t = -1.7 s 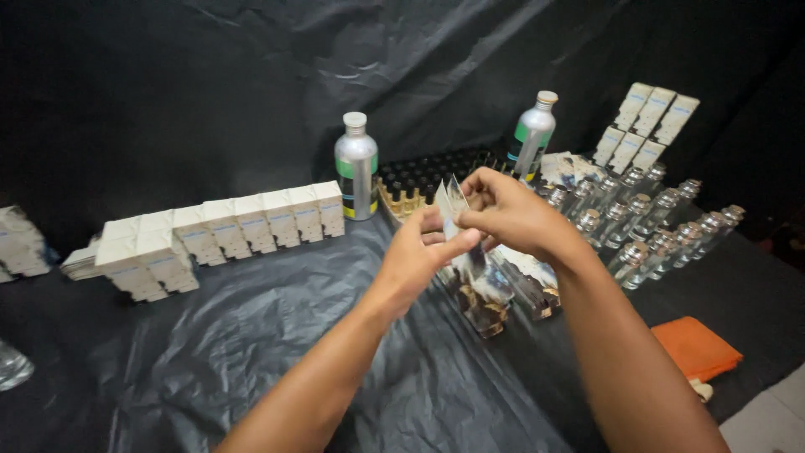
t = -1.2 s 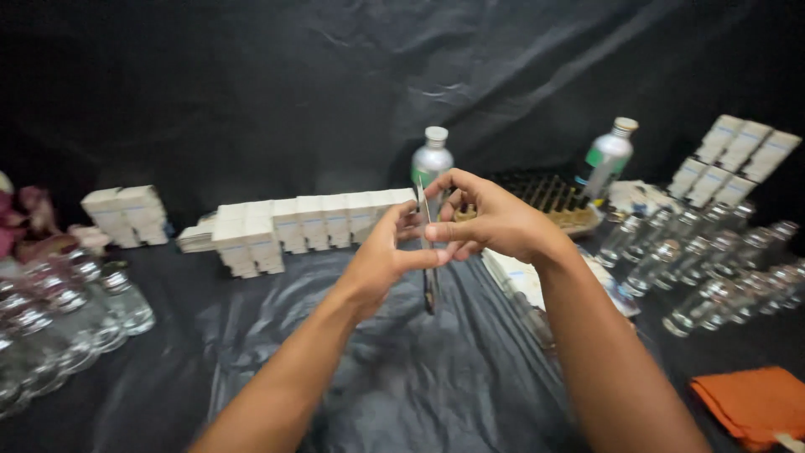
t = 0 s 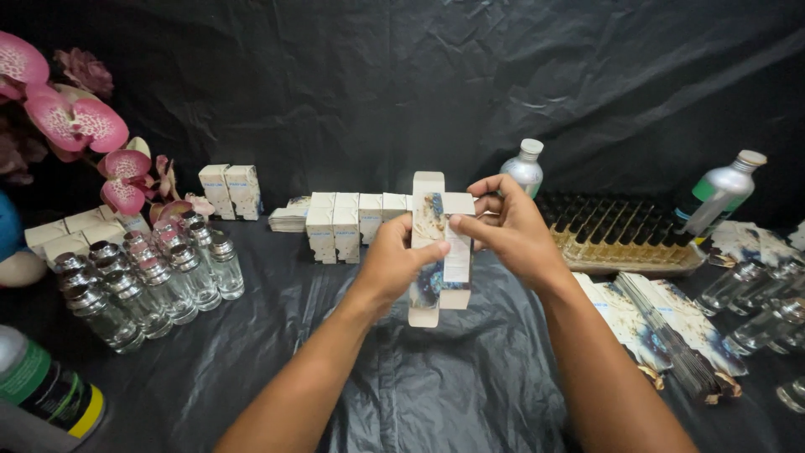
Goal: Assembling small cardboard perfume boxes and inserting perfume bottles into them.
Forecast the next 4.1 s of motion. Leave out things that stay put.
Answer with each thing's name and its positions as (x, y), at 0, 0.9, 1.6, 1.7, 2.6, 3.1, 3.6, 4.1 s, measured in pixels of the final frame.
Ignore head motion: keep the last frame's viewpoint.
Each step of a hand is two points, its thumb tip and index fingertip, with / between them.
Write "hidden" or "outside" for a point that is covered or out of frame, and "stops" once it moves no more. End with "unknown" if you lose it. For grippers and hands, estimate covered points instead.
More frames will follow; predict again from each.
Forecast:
printed cardboard perfume box: (438, 249) (410, 236) (415, 240) (421, 247) (416, 241) (427, 269) (421, 250) (411, 250)
left hand: (459, 247)/(444, 231) (420, 227)/(414, 206) (422, 230)/(416, 206) (435, 240)/(431, 217) (424, 231)/(422, 210) (415, 224)/(403, 194) (431, 254)/(422, 227) (417, 219)/(410, 230)
right hand: (454, 223)/(472, 193) (428, 269)/(435, 231) (430, 269)/(436, 230) (435, 246)/(449, 208) (434, 247)/(450, 209) (434, 261)/(441, 211) (444, 230)/(450, 224) (425, 277)/(430, 266)

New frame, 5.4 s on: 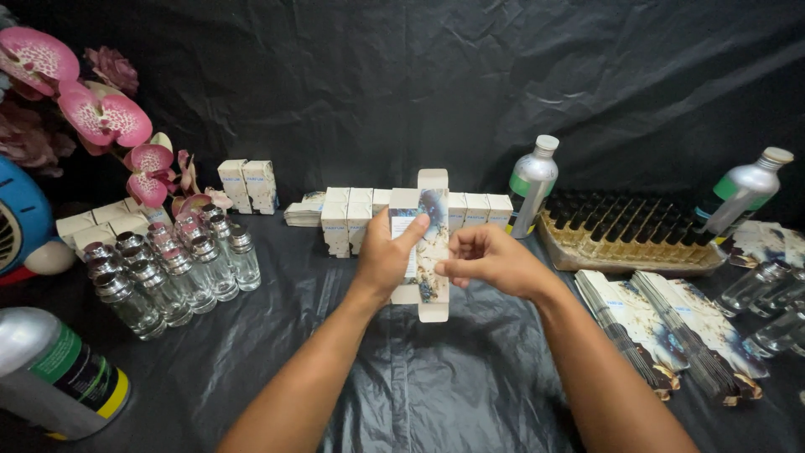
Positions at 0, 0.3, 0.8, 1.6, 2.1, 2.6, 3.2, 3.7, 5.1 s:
printed cardboard perfume box: (423, 245) (434, 254) (428, 247) (447, 252) (445, 263) stops
left hand: (433, 215)/(424, 225) (446, 223)/(435, 234) (437, 223)/(429, 232) (456, 257)/(440, 215) (454, 270)/(440, 225) (446, 274)/(426, 226) stops
right hand: (436, 272)/(445, 269) (449, 227)/(453, 235) (446, 242)/(448, 240) (493, 171)/(474, 181) (441, 186)/(437, 200) (446, 211)/(439, 205) stops

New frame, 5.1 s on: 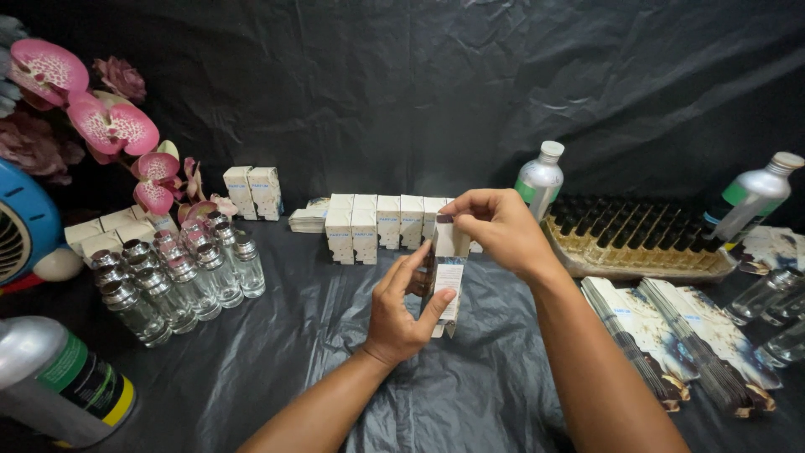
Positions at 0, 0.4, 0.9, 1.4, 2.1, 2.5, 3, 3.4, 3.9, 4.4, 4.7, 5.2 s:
printed cardboard perfume box: (447, 278) (447, 279) (448, 279) (447, 279) (449, 279) (441, 274) (445, 278) (441, 283) (440, 283) (426, 262) (446, 263) (492, 270)
left hand: (451, 290)/(428, 242) (449, 291)/(427, 242) (451, 291)/(428, 242) (453, 291)/(430, 243) (453, 294)/(432, 244) (443, 285)/(417, 235) (449, 284)/(439, 235) (444, 275)/(439, 243) (443, 272)/(423, 232) (423, 250)/(398, 233) (437, 284)/(408, 236) (500, 312)/(483, 269)
right hand: (450, 220)/(440, 215) (452, 220)/(440, 215) (452, 218)/(442, 215) (455, 221)/(442, 215) (447, 216)/(442, 212) (459, 222)/(452, 211) (447, 242)/(449, 217) (444, 232)/(442, 226) (442, 242)/(442, 235) (446, 286)/(440, 240) (460, 273)/(456, 211) (502, 287)/(499, 215)

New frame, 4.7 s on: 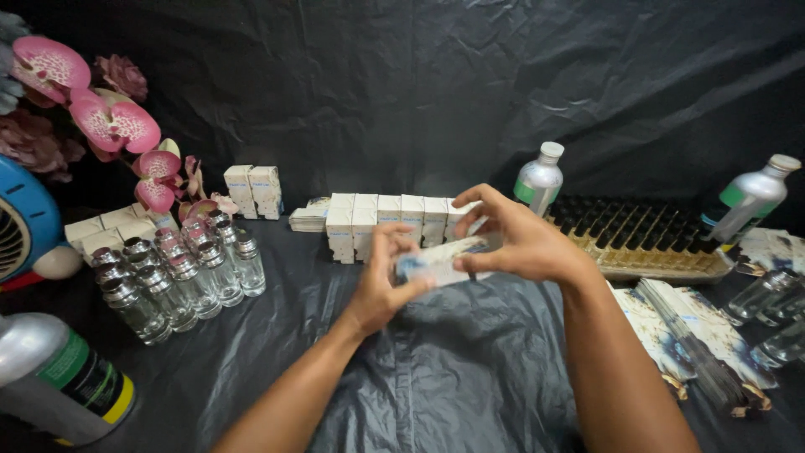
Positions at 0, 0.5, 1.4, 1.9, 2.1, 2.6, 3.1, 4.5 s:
printed cardboard perfume box: (443, 262) (488, 269) (575, 271) (546, 272) (513, 271) (445, 287) (435, 292) (433, 289)
small perfume bottle with black cap: hidden hidden hidden (605, 218) (564, 207) (453, 265) hidden hidden
left hand: (434, 282)/(406, 235) (496, 310)/(480, 268) (588, 293)/(573, 264) (554, 292)/(540, 260) (523, 292)/(509, 259) (458, 304)/(442, 269) (448, 306)/(433, 270) (442, 307)/(446, 270)
right hand: (456, 271)/(453, 210) (498, 285)/(495, 215) (626, 244)/(621, 232) (617, 203)/(618, 191) (582, 185)/(583, 172) (452, 261)/(450, 247) (431, 278)/(442, 282) (419, 229)/(417, 236)

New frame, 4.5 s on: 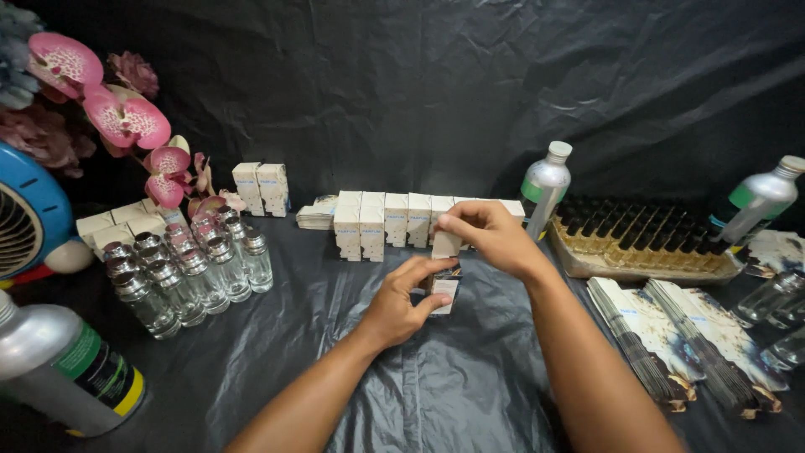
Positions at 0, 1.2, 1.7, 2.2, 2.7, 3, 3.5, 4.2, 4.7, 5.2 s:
left hand: (452, 297)/(456, 261) (452, 299)/(454, 262) (451, 299)/(453, 264) (453, 298)/(453, 262) (451, 298)/(454, 262) (452, 298)/(454, 263) (452, 299)/(454, 264) (452, 299)/(454, 263) (450, 298)/(446, 260) (448, 297)/(427, 264)
right hand: (431, 220)/(429, 228) (448, 239)/(436, 233) (448, 239)/(435, 233) (451, 237)/(438, 233) (452, 236)/(439, 232) (444, 236)/(438, 234) (437, 237)/(435, 235) (450, 237)/(439, 234) (446, 259)/(443, 252) (443, 275)/(445, 267)

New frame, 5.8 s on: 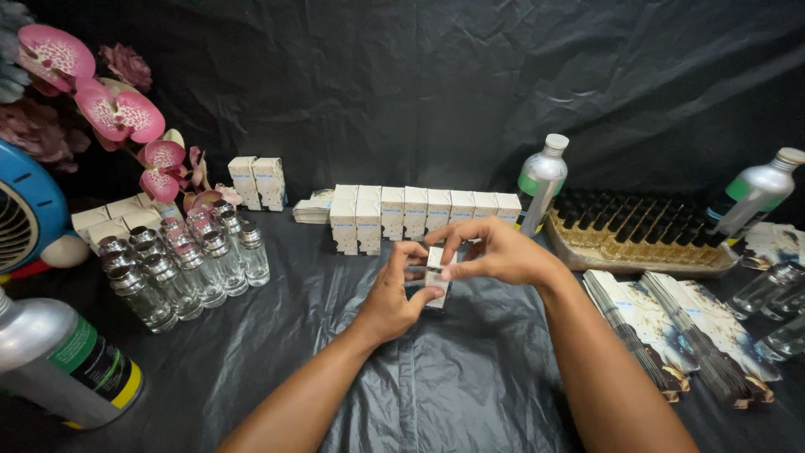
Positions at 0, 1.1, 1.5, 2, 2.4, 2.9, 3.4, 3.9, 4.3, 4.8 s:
printed cardboard perfume box: (436, 277) (426, 243) (404, 234) (398, 233) (396, 233) (400, 231) (407, 228) stops
flat printed cardboard box blank: (646, 325) (646, 325) (646, 325) (646, 325) (646, 325) (646, 325) (646, 325) (646, 325) (646, 325) (695, 320)
left hand: (442, 289)/(422, 255) (399, 241)/(397, 221) (386, 236)/(385, 206) (391, 236)/(390, 210) (389, 234)/(390, 212) (390, 229)/(392, 207) (526, 252)/(525, 245) (628, 322)/(625, 321) (636, 328)/(631, 325) (652, 318)/(648, 311)
right hand: (441, 278)/(439, 264) (437, 250)/(432, 235) (412, 238)/(411, 223) (409, 239)/(402, 216) (405, 244)/(400, 217) (415, 245)/(407, 209) (535, 241)/(537, 233) (662, 318)/(670, 313) (653, 342)/(673, 318) (672, 310)/(680, 306)

